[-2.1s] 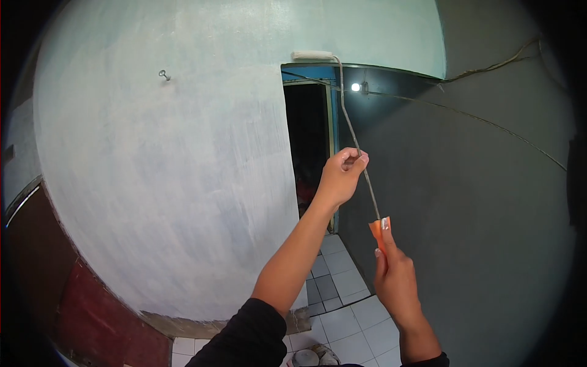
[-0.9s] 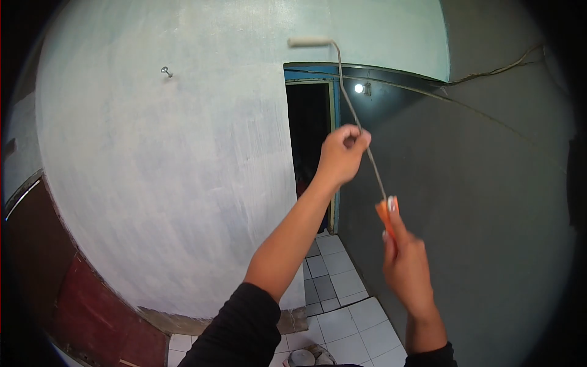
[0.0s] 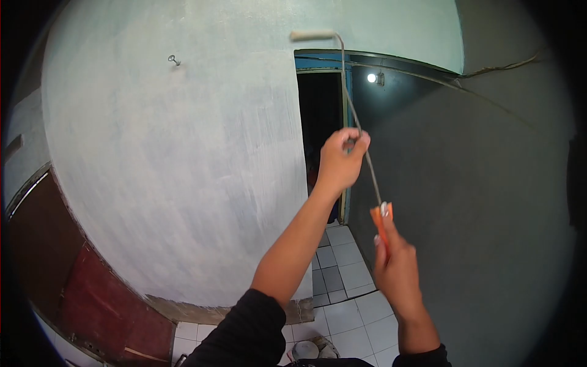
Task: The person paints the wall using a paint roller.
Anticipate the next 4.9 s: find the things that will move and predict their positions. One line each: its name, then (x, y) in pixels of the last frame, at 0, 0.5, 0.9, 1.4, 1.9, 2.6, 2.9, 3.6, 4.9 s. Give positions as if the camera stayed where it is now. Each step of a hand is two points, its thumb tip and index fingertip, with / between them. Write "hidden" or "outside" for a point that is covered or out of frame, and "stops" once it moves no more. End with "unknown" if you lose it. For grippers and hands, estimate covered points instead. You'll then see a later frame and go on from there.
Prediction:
paint roller with orange handle: (361, 134) (336, 55) (339, 154) (335, 154) (318, 147) (282, 50) (285, 175) (240, 57) (225, 182)
left hand: (365, 137)/(361, 138) (343, 57)/(338, 63) (345, 163)/(340, 162) (345, 174)/(339, 175) (322, 149)/(318, 153) (290, 48)/(291, 59) (290, 193)/(287, 195) (252, 58)/(250, 67) (227, 196)/(232, 198)
right hand: (380, 239)/(385, 207) (363, 159)/(365, 119) (357, 260)/(365, 231) (353, 269)/(363, 245) (349, 251)/(336, 242) (303, 143)/(290, 148) (300, 273)/(295, 269) (253, 157)/(248, 161) (237, 278)/(237, 271)

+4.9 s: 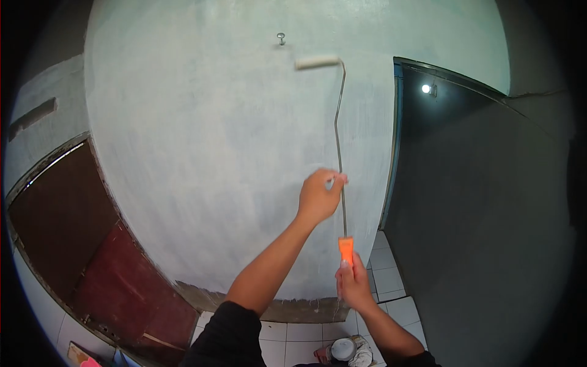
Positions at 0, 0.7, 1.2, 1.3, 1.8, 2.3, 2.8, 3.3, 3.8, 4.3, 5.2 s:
paint roller with orange handle: (340, 165) (322, 123) (318, 79) (312, 49) (315, 130) (288, 28) (279, 138) (250, 41) (258, 171) (231, 90) (208, 97)
left hand: (341, 179)/(341, 183) (324, 127)/(327, 135) (324, 82)/(325, 91) (319, 52)/(321, 61) (318, 129)/(322, 136) (289, 32)/(297, 43) (284, 137)/(290, 147) (265, 38)/(274, 48) (258, 172)/(264, 178) (241, 90)/(247, 100) (217, 96)/(226, 99)
right hand: (342, 262)/(337, 256) (325, 219)/(319, 217) (327, 174)/(322, 171) (323, 138)/(318, 139) (320, 228)/(315, 223) (299, 114)/(292, 124) (281, 242)/(278, 243) (253, 125)/(260, 131) (256, 263)/(257, 256) (233, 185)/(234, 186) (205, 180)/(209, 185)

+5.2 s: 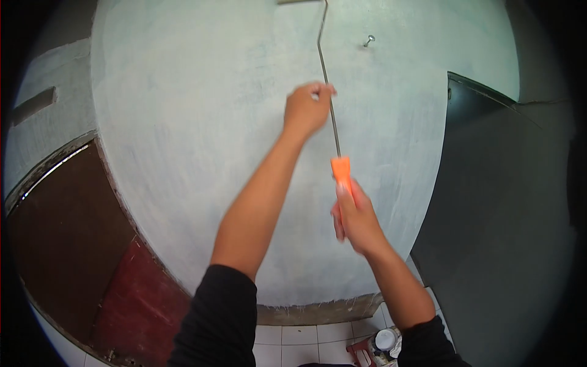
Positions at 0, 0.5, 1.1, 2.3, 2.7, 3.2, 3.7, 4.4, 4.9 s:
paint roller with orange handle: (327, 87) (317, 149) (284, 47) (290, 180) (274, 89) (295, 230) (280, 150) (302, 256) (298, 249)
left hand: (328, 88)/(331, 94) (321, 157)/(318, 162) (288, 50)/(294, 54) (290, 190)/(293, 194) (279, 88)/(286, 96) (296, 246)/(296, 249) (283, 153)/(287, 154) (301, 271)/(304, 272) (299, 262)/(300, 261)
right hand: (340, 183)/(330, 188) (322, 249)/(318, 248) (292, 133)/(287, 144) (289, 265)/(287, 267) (277, 179)/(274, 189) (295, 303)/(294, 296) (284, 235)/(281, 240) (305, 324)/(303, 318) (302, 320)/(298, 318)

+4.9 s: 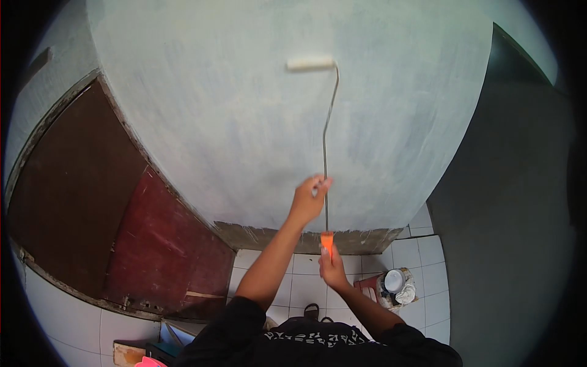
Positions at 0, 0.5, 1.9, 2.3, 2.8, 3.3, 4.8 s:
paint roller with orange handle: (326, 168) (332, 209) (330, 175) (332, 174) (334, 217) (310, 64) outside
left hand: (328, 182)/(328, 182) (335, 222)/(338, 224) (331, 188)/(335, 180) (331, 191)/(335, 183) (335, 233)/(337, 230) (319, 63)/(322, 64) outside
right hand: (324, 250)/(319, 247) (332, 277)/(327, 277) (324, 254)/(317, 261) (326, 259)/(323, 258) (333, 288)/(331, 285) (307, 201)/(305, 183) (306, 5)/outside

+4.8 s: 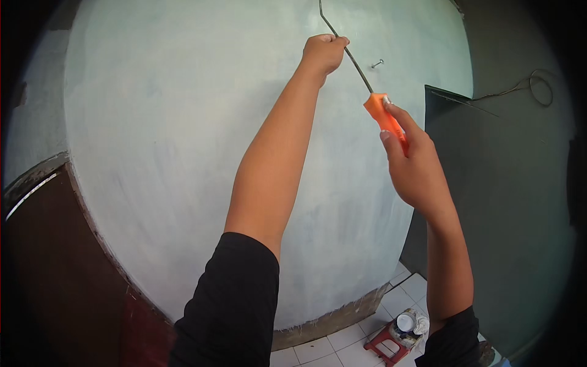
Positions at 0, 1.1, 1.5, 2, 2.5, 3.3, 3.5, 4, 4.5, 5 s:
paint roller with orange handle: (339, 40) (325, 52) (323, 198) (320, 73) (311, 198) (295, 172) (292, 170) (295, 130) (304, 154) (322, 150)
left hand: (346, 40)/(343, 51) (333, 49)/(328, 48) (331, 204)/(328, 188) (325, 72)/(317, 64) (318, 204)/(313, 185) (300, 177)/(295, 161) (298, 173)/(292, 159) (298, 128)/(292, 117) (309, 157)/(303, 146) (327, 154)/(321, 141)
right hand: (389, 136)/(388, 110) (377, 152)/(378, 125) (346, 305)/(349, 286) (373, 169)/(368, 150) (340, 293)/(340, 277) (319, 277)/(319, 260) (311, 277)/(312, 259) (319, 234)/(320, 215) (315, 262)/(320, 241) (346, 249)/(347, 232)

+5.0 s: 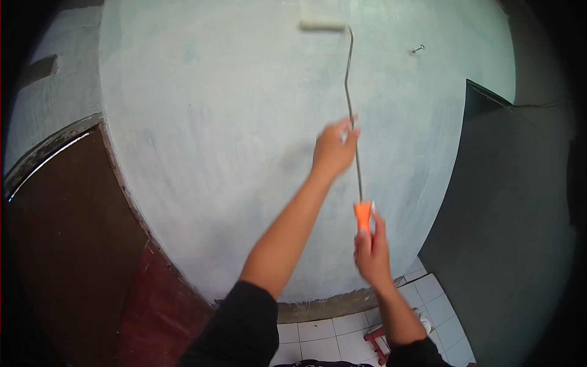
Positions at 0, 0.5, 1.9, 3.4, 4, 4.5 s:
paint roller with orange handle: (353, 126) (357, 86) (357, 191) (349, 112) (337, 184) (336, 138)
left hand: (357, 130)/(353, 117) (361, 86)/(353, 77) (364, 201)/(364, 194) (355, 111)/(346, 116) (344, 194)/(337, 195) (342, 141)/(332, 145)
right hand: (362, 230)/(367, 212) (372, 189)/(376, 170) (360, 273)/(365, 258) (362, 212)/(364, 191) (342, 272)/(349, 255) (343, 241)/(352, 219)

